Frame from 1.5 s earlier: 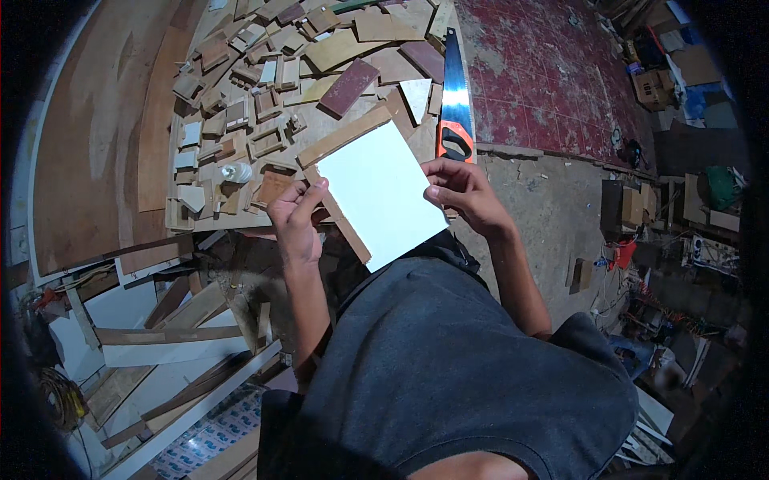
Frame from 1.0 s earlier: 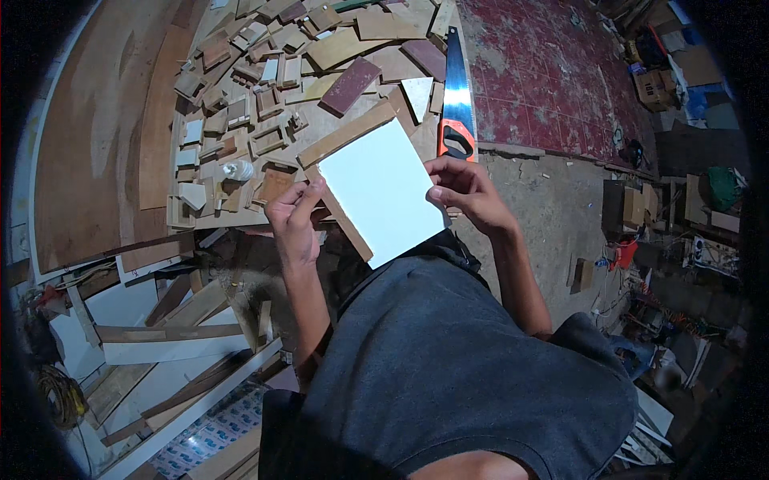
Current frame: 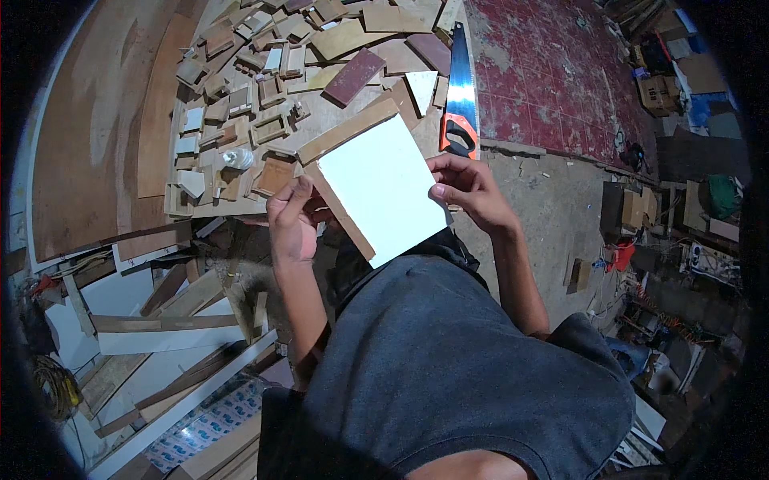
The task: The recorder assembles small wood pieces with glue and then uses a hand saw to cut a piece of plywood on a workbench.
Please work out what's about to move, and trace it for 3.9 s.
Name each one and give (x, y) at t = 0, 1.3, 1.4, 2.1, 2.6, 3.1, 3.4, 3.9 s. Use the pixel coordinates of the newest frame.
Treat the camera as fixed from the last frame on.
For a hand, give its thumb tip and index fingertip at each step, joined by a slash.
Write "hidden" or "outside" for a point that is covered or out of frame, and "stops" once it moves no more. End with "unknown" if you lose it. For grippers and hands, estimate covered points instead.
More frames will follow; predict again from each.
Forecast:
white panel with wooden edge strips: (375, 185) (374, 181) (374, 181) (376, 171) (381, 161) (389, 154) (388, 153) (378, 151)
left hand: (306, 176)/(317, 180) (322, 182)/(301, 165) (323, 181)/(301, 164) (321, 169)/(301, 152) (328, 159)/(307, 143) (336, 153)/(314, 137) (335, 153)/(315, 136) (321, 146)/(306, 133)
right hand: (432, 189)/(422, 169) (434, 193)/(425, 174) (434, 192)/(424, 173) (435, 181)/(426, 160) (442, 171)/(432, 153) (450, 164)/(439, 145) (448, 163)/(439, 143) (439, 162)/(430, 144)

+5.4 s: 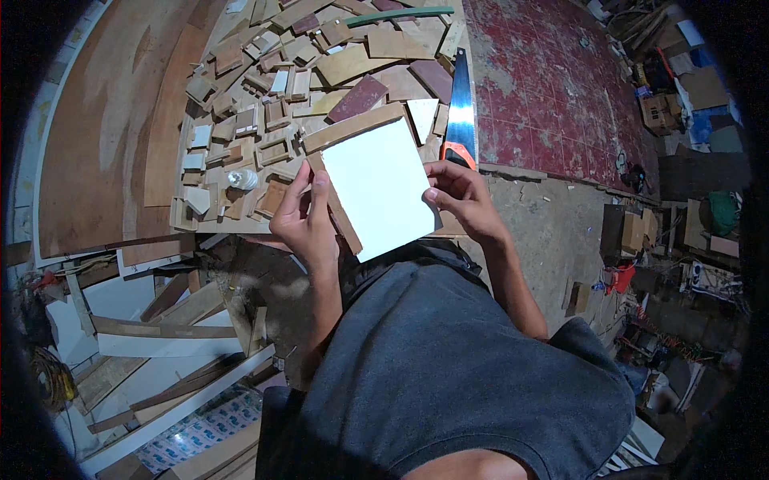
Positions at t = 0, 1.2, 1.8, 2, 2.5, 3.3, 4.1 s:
white panel with wooden edge strips: (371, 184) (382, 175) (383, 181) (381, 183) (384, 189) (394, 173) (391, 172)
left hand: (319, 176)/(306, 164) (356, 215)/(357, 215) (347, 202)/(352, 210) (347, 204)/(350, 215) (324, 191)/(332, 198) (342, 184)/(347, 183) (324, 251)/(327, 248)
right hand: (427, 194)/(421, 174) (434, 189)/(427, 170) (436, 191)/(430, 171) (436, 191)/(429, 171) (436, 195)/(428, 176) (430, 184)/(425, 174) (413, 179)/(409, 173)

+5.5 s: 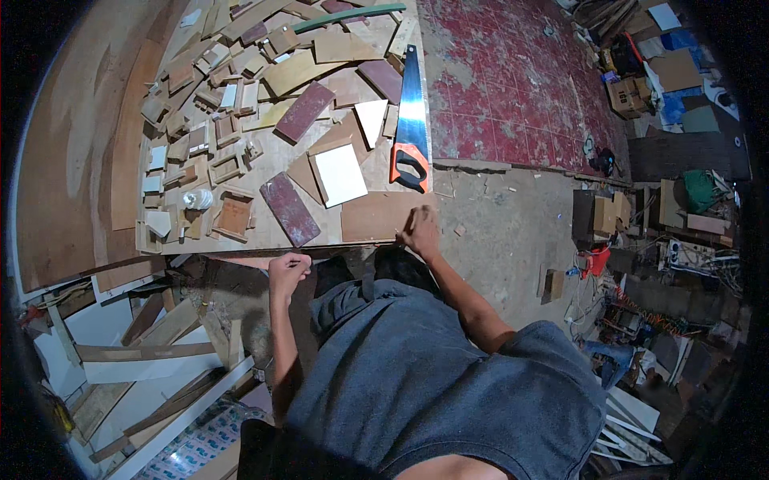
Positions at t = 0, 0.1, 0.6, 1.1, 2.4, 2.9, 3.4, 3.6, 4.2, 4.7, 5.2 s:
brown rectangular plywood sheet: (386, 217) (386, 217) (391, 217) (400, 228) (434, 188) (435, 175) (426, 176) (425, 178) (406, 175) (412, 177) (421, 179)
left hand: (308, 261)/(309, 260) (311, 260)/(311, 259) (324, 275)/(321, 283) (342, 264)/(342, 272) (364, 206)/(357, 200) (329, 214)/(320, 206) (309, 225)/(300, 216) (310, 228)/(299, 217) (306, 189)/(279, 162) (292, 186)/(277, 165) (294, 183)/(295, 170)
right hand: (404, 233)/(414, 211) (411, 226)/(432, 213) (426, 227)/(434, 228) (436, 245)/(434, 244) (470, 249)/(466, 235) (491, 235)/(488, 216) (491, 234)/(487, 213) (489, 235)/(484, 213) (474, 248)/(466, 224) (495, 235)/(487, 221) (509, 226)/(504, 225)

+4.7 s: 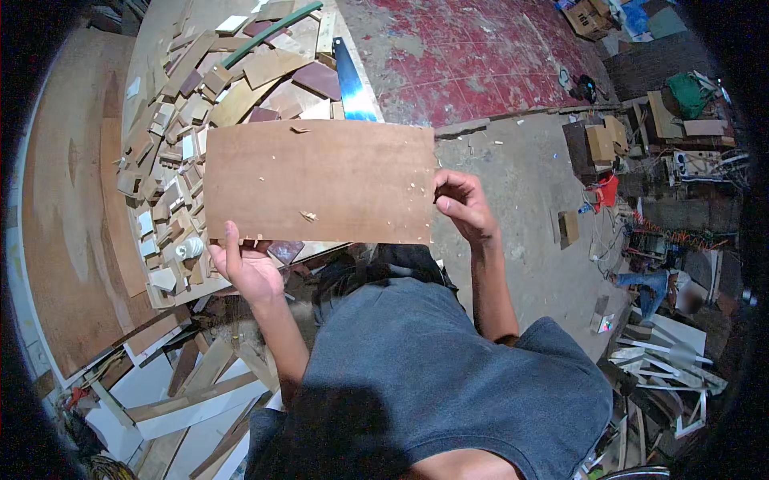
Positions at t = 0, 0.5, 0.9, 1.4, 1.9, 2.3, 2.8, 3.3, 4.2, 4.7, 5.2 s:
brown rectangular plywood sheet: (320, 181) (330, 179) (282, 153) (308, 171) (333, 170) (318, 162) (323, 167) (343, 189) (354, 219) (362, 220) (363, 221)
left hand: (228, 226)/(215, 211) (234, 222)/(235, 208) (214, 234)/(213, 221) (251, 234)/(220, 226) (295, 223)/(263, 237) (296, 217)/(269, 229) (279, 211)/(256, 217) (288, 234)/(279, 230) (318, 258)/(313, 254) (334, 250)/(329, 247) (342, 249)/(331, 259)
right hand: (437, 207)/(426, 193) (437, 196)/(434, 196) (448, 191)/(450, 194) (454, 163)/(448, 142) (365, 200)/(419, 124) (401, 218)/(412, 175) (421, 219)/(431, 196) (414, 175)/(412, 183) (412, 207)/(415, 213) (416, 204)/(414, 203) (412, 208)/(411, 205)

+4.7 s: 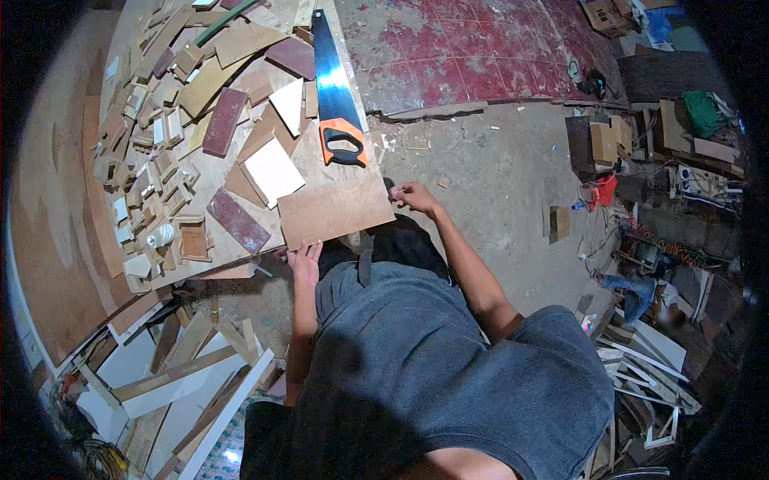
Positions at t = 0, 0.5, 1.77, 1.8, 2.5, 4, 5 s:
hand saw with orange and black handle: (334, 94) (334, 94) (334, 94) (356, 70) (350, 75) (428, 162) (421, 168)
left hand: (303, 239)/(299, 234) (314, 237)/(302, 245) (380, 224)/(367, 185) (378, 224)/(366, 187) (379, 223)/(366, 189) (380, 218)/(379, 175) (377, 216)/(377, 176)
right hand: (394, 196)/(393, 193) (391, 198)/(391, 194) (355, 147)/(357, 138) (351, 153)/(352, 142) (371, 148)/(378, 137) (420, 225)/(423, 229) (402, 237)/(410, 230)

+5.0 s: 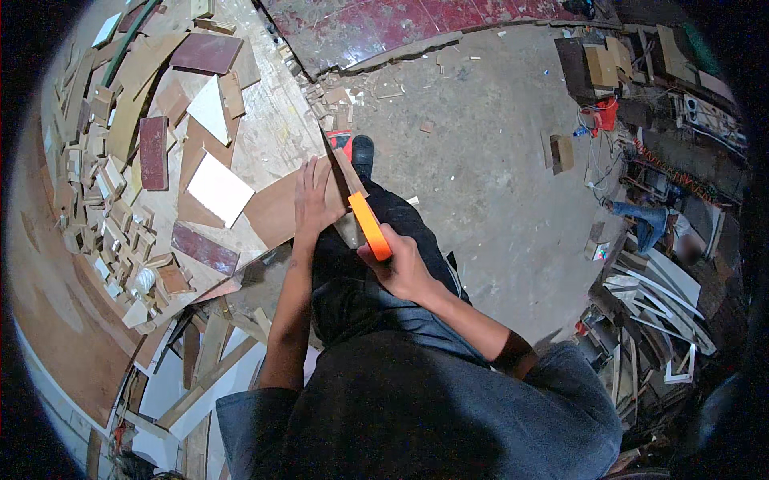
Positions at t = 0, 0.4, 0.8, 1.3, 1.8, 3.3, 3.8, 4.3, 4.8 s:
hand saw with orange and black handle: (348, 192) (349, 192) (349, 190) (353, 193) (352, 192) (354, 184) (344, 172) (345, 176) (350, 166)
left hand: (343, 204)/(329, 162) (342, 205)/(329, 162) (333, 184)/(325, 160) (326, 154)/(319, 153) (322, 151)/(319, 151) (340, 209)/(319, 160) (333, 170)/(312, 143) (318, 139)/(315, 134) (315, 139)/(312, 139)
right hand: (364, 252)/(372, 241) (366, 253)/(372, 239) (365, 250)/(371, 238) (370, 249)/(377, 239) (370, 248)/(379, 243) (369, 235)/(379, 235) (362, 223)/(371, 220) (358, 235)/(368, 230) (359, 231)/(368, 221)

